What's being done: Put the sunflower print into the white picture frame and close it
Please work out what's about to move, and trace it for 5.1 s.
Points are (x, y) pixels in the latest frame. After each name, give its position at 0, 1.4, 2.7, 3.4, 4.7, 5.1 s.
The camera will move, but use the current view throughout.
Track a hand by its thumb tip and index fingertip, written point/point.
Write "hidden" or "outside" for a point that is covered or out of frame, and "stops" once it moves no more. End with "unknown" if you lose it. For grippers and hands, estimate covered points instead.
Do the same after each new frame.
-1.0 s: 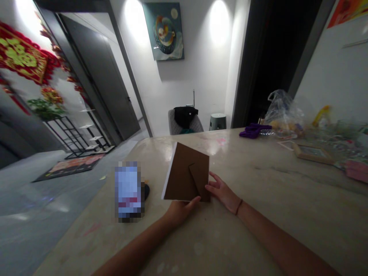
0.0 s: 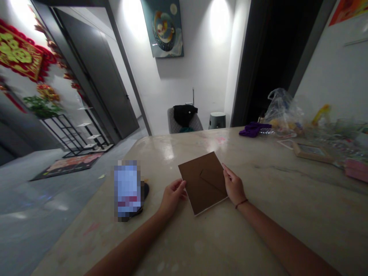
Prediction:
brown backing board with stand: (205, 182) (206, 178) (194, 187) (237, 151) (238, 172) (241, 172)
left hand: (186, 181)/(189, 182) (199, 204)/(188, 172) unknown
right hand: (224, 170)/(221, 164) (212, 178)/(217, 167) (201, 187)/(203, 175) (244, 158)/(250, 152) (239, 172)/(242, 169) (199, 202)/(203, 174)

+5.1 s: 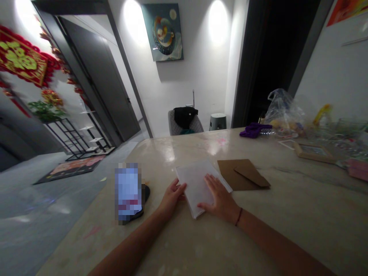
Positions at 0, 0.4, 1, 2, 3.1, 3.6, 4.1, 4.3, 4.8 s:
sunflower print: (203, 186) (205, 187) (213, 171) (203, 185) (202, 177) (199, 176) (203, 178) (202, 178) (205, 185)
left hand: (187, 184)/(188, 178) (189, 189)/(192, 182) (190, 189)/(185, 176) (192, 186)/(195, 186) (185, 184)/(186, 186) stops
right hand: (199, 205)/(203, 177) (196, 215)/(201, 180) (217, 178)/(216, 174) (198, 200)/(201, 186) (218, 174)/(216, 176) (217, 177)/(216, 173) (225, 176)/(224, 160) (224, 179)/(217, 166) (222, 176)/(224, 159)

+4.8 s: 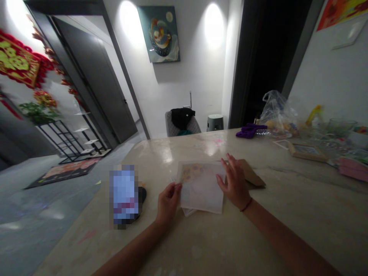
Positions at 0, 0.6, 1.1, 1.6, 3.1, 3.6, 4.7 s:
sunflower print: (201, 186) (203, 221) (201, 216) (202, 181) (201, 176) (202, 164) (201, 173)
left hand: (181, 187)/(183, 188) (186, 195)/(188, 200) (183, 191)/(184, 192) (187, 190)/(189, 189) (188, 200)/(195, 194) (177, 186)/(180, 177) (180, 186)/(176, 176)
right hand: (218, 176)/(219, 160) (212, 184)/(207, 171) (209, 186)/(210, 190) (220, 171)/(219, 172) (199, 191)/(195, 186) (209, 178)/(206, 178) (220, 172)/(219, 172)

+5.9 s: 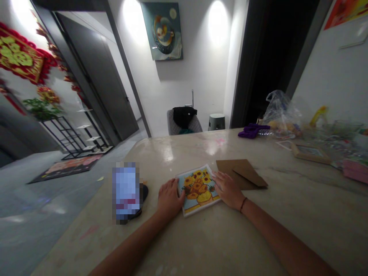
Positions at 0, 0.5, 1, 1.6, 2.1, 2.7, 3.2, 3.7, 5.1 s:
white picture frame: (200, 189) (200, 189) (200, 189) (200, 189) (200, 189) (200, 189) (202, 191) (202, 190) (205, 182)
brown backing board with stand: (240, 174) (240, 174) (240, 174) (233, 162) (204, 188) (201, 189) (202, 189) (202, 189) (205, 181)
left hand: (182, 191)/(178, 180) (183, 192)/(180, 180) (182, 191)/(179, 180) (178, 188)/(177, 190) (180, 187)/(180, 194) (181, 188)/(181, 193) (181, 192)/(182, 196) (187, 208)/(186, 197) (190, 200)/(189, 191)
right hand: (216, 185)/(210, 178) (211, 189)/(208, 177) (227, 174)/(228, 165) (240, 166)/(235, 160) (211, 187)/(203, 182) (206, 189)/(199, 183) (206, 189)/(199, 183) (205, 189)/(201, 184) (223, 190)/(211, 179)

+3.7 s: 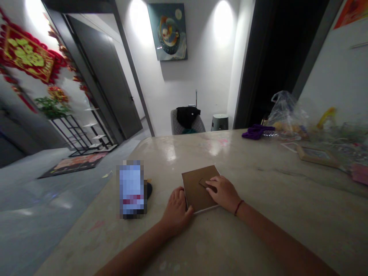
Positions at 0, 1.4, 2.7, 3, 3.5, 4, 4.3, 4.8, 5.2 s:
white picture frame: (206, 189) (209, 182) (202, 168) (202, 168) (211, 168) (206, 173) (204, 173) (200, 171) (199, 170)
brown backing board with stand: (205, 188) (209, 180) (202, 166) (202, 166) (211, 166) hidden hidden hidden hidden
left hand: (190, 206)/(190, 195) (193, 199)/(193, 190) (172, 183)/(178, 166) (183, 183)/(183, 180) (196, 194)/(201, 192) (192, 192)/(188, 171) (188, 189)/(188, 174) (187, 188)/(185, 180) (180, 180)/(177, 169)
right hand: (208, 188)/(205, 183) (226, 190)/(214, 179) (235, 180)/(229, 160) (226, 174)/(225, 175) (224, 168)/(232, 162) (206, 185)/(198, 175) (200, 193)/(196, 183) (218, 183)/(219, 178) (224, 173)/(226, 160)

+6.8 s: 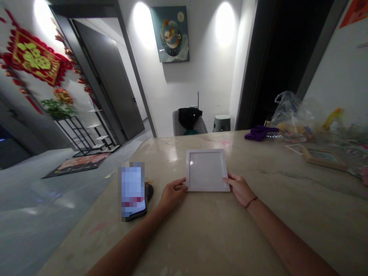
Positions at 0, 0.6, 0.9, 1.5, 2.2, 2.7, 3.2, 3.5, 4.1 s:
white picture frame: (207, 170) (202, 175) (201, 168) (197, 174) (203, 185) (204, 189) (205, 188) stops
brown backing board with stand: hidden hidden hidden (197, 172) (203, 183) (204, 186) (203, 185) (203, 184) (203, 182)
left hand: (187, 187)/(186, 179) (190, 195)/(197, 188) (187, 191)/(191, 184) (197, 189)/(195, 185) (188, 181)/(196, 183) (187, 182)/(191, 180) (188, 181)/(191, 181) (185, 178)/(189, 180) (186, 181)/(183, 171)
right hand: (222, 179)/(221, 175) (215, 181)/(215, 178) (220, 174)/(214, 176) (201, 200)/(205, 177) (211, 189)/(210, 179) (213, 190)/(211, 181) (213, 189)/(212, 178) (212, 189)/(211, 179) (211, 186)/(210, 178)

